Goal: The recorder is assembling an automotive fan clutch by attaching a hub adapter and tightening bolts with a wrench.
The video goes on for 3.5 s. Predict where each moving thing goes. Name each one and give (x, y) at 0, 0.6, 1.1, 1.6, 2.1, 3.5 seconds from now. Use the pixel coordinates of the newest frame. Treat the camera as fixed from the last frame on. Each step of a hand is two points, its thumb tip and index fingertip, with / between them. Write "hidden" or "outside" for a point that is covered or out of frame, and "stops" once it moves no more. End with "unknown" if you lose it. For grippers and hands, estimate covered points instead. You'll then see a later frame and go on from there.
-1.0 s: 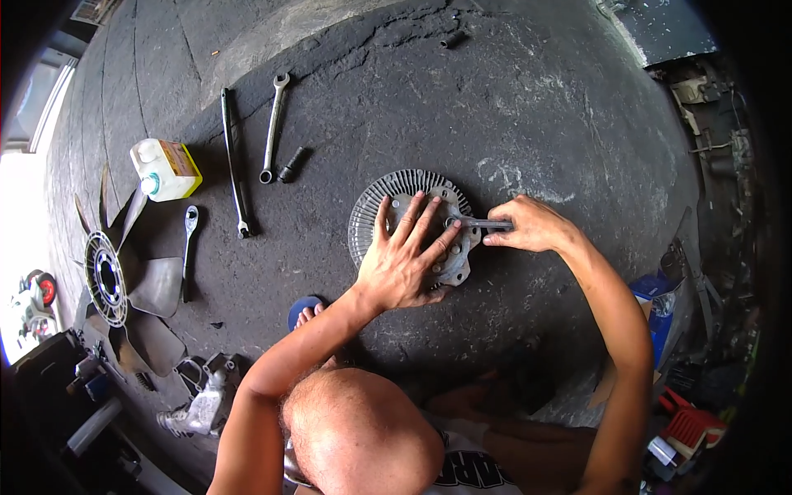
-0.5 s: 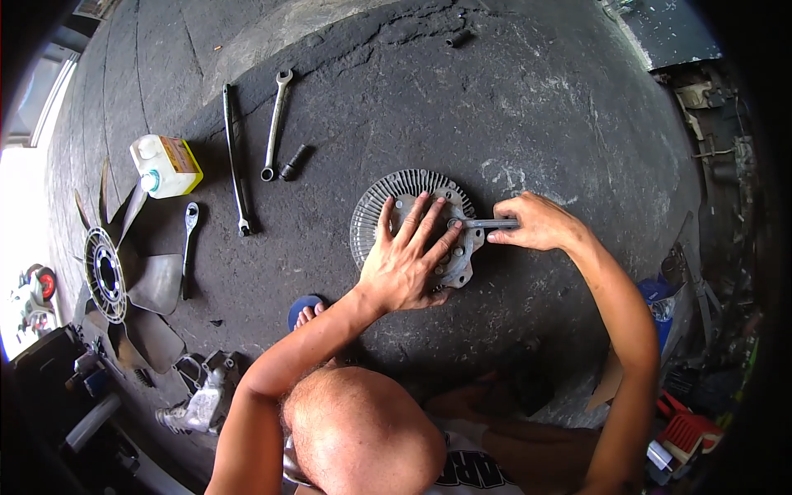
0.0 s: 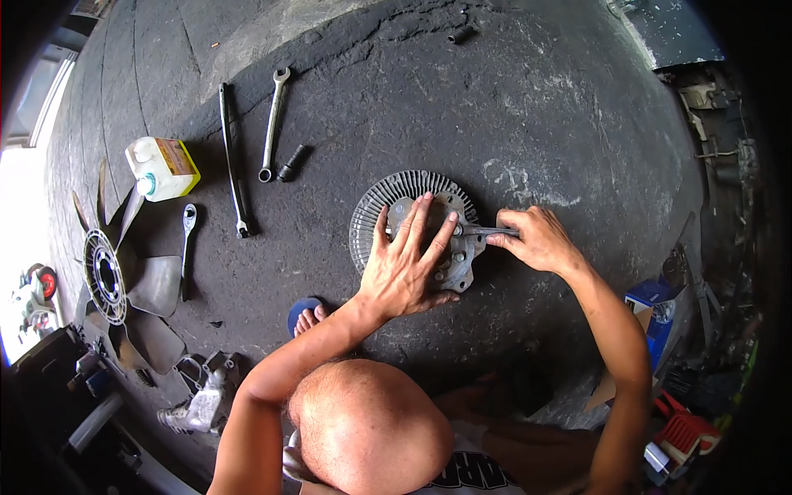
small steel wrench: (486, 230) (490, 234) (474, 224) (481, 230) (486, 233) (464, 240)
left hand: (452, 300)/(455, 215) (400, 292)/(466, 208) (429, 289)/(454, 220) (429, 295)/(461, 228) (419, 293)/(457, 197) (407, 289)/(450, 222)
right hand: (487, 241)/(504, 233) (495, 240)/(507, 245) (481, 222)/(497, 224) (484, 236)/(503, 242) (492, 237)/(502, 241) (467, 241)/(477, 250)

